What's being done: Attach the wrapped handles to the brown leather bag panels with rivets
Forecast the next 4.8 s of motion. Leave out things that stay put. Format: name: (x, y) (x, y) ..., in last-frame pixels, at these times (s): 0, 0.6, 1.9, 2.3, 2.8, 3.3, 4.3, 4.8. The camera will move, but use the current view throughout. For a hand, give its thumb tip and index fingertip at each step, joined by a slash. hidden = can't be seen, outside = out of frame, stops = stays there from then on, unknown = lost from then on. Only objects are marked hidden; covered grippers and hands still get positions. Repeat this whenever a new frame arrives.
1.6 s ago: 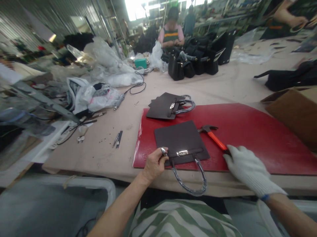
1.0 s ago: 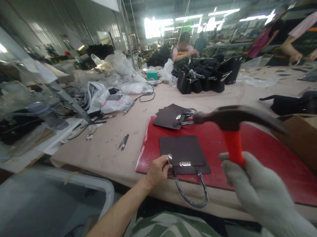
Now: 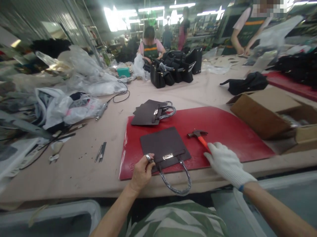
claw hammer with orange and black handle: (208, 147) (201, 152) stops
brown leather bag panel with wrapped handle: (164, 148) (166, 149) (155, 154) (153, 152) (153, 150) (152, 152) stops
two-pronged metal punch: (149, 159) (138, 158) (152, 149) (151, 148) (151, 148) (153, 148) (155, 150) (159, 149)
left hand: (151, 163)/(153, 158) (146, 160)/(147, 158) (158, 154)/(160, 153) (159, 153)/(160, 153) (159, 152)/(160, 152) (161, 153)/(162, 152) (163, 157)/(165, 155) (164, 157)/(166, 154)
right hand: (206, 151)/(209, 151) (184, 156)/(183, 153) (168, 169)/(170, 173) (166, 165)/(168, 170) (165, 164)/(168, 169) (165, 169)/(166, 169) (168, 170)/(169, 174) (166, 167)/(167, 172)

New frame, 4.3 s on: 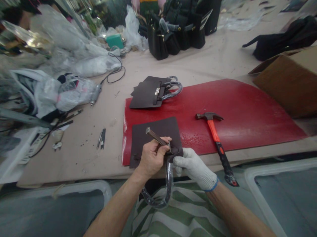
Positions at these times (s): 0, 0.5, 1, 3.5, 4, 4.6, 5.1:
brown leather bag panel with wrapped handle: (156, 142) (154, 140) (153, 139) (153, 139) (152, 138) (150, 138) (156, 139)
two-pronged metal punch: (158, 138) (162, 136) (166, 142) hidden (77, 143) (82, 151) (82, 151)
right hand: (174, 160)/(174, 163) (171, 154)/(172, 159) (187, 157)/(187, 162) unknown

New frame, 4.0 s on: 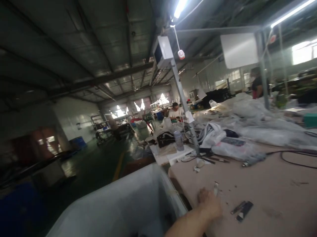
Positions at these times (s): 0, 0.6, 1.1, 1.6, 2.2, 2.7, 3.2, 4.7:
two-pronged metal punch: (216, 190) (214, 200) stops
flat black metal punch: (245, 211) (245, 211) (245, 211) (245, 211) (245, 211) (245, 211) (244, 209) outside
left hand: (223, 206)/(215, 192) outside outside outside unknown

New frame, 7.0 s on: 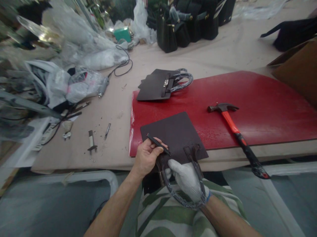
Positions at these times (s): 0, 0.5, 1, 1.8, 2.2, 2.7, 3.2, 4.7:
brown leather bag panel with wrapped handle: (173, 140) (174, 140) (174, 140) (172, 140) (173, 139) (170, 129) (167, 131) (167, 131)
flat black metal punch: (158, 144) (159, 144) (160, 147) (162, 147) (164, 147) (161, 127) (165, 135) (170, 136)
left hand: (164, 147)/(160, 143) (163, 148)/(161, 144) (165, 152)/(166, 150) (167, 151)/(167, 148) (168, 150)/(169, 147) (166, 133)/(167, 130) (168, 139)/(170, 137) (170, 142)/(172, 138)
right hand: (168, 159)/(164, 162) (168, 161)/(166, 171) (167, 161)/(164, 163) (168, 160)/(167, 149) (167, 159)/(166, 148) (161, 146)/(159, 152) (185, 172)/(185, 177) unknown

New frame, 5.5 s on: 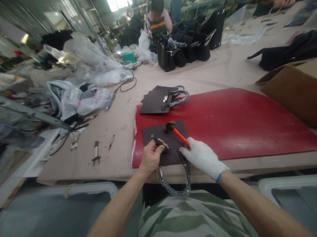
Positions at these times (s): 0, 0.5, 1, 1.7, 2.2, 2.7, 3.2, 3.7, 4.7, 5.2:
claw hammer with orange and black handle: (189, 145) (191, 146) (190, 147) (191, 146) (191, 147) (198, 144) (207, 158) (199, 151) (191, 144) hidden
flat black metal punch: (158, 142) (156, 147) (155, 148) (159, 148) (161, 151) (164, 152) (165, 151) (166, 150) (121, 133) (117, 141)
left hand: (164, 146)/(164, 145) (160, 150)/(160, 148) (159, 149)/(159, 147) (161, 151)/(163, 149) (163, 153)/(165, 151) (165, 155)/(167, 152) (165, 154)/(167, 152) (165, 155)/(168, 151) (127, 136)/(128, 137) (112, 137)/(110, 139)
right hand: (182, 148)/(188, 147) (182, 148)/(189, 148) (183, 148)/(189, 148) (183, 148)/(189, 149) (183, 148)/(189, 149) (190, 142)/(197, 150) (202, 161)/(204, 165) unknown

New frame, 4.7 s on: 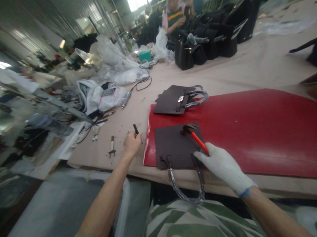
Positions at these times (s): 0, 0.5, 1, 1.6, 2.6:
claw hammer with orange and black handle: (208, 151) hidden hidden (209, 153) (222, 149)
flat black metal punch: (137, 132) (132, 138) stops
thin silver hole punch: (128, 135) (128, 133) (123, 128) (175, 147) (180, 155)
left hand: (142, 135)/(142, 135) (128, 134)/(126, 136) (129, 131)/(129, 131) (175, 148)/(176, 147) (179, 156)/(184, 156)

